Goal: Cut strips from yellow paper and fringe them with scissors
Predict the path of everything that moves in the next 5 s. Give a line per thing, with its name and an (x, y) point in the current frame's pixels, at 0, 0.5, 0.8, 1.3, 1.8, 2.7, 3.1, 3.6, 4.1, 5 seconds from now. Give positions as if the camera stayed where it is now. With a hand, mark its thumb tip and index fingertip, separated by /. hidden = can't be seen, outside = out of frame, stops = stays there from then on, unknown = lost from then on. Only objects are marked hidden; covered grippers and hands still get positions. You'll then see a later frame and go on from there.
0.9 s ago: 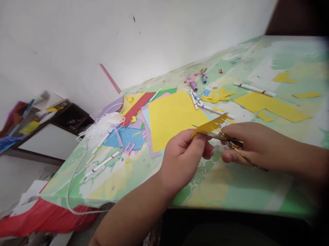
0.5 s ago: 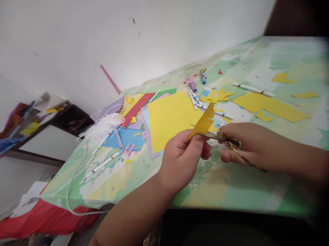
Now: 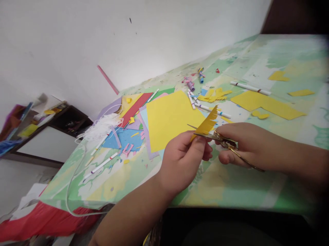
left hand: (203, 136)/(210, 148) (204, 138)/(210, 148) (203, 138)/(209, 148) (205, 140)/(211, 153) (206, 140)/(212, 155) (206, 141)/(211, 156) (205, 141)/(213, 151) (204, 141)/(213, 150) (202, 140)/(211, 149) (204, 141)/(212, 147)

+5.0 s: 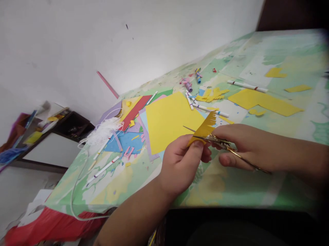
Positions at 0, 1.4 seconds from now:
fringed yellow paper strip: (205, 128) (181, 114)
gold-handled scissors: (220, 143) (219, 133)
left hand: (200, 142)/(208, 147) (184, 125)/(188, 128)
right hand: (211, 159)/(217, 151) (208, 145)/(227, 144)

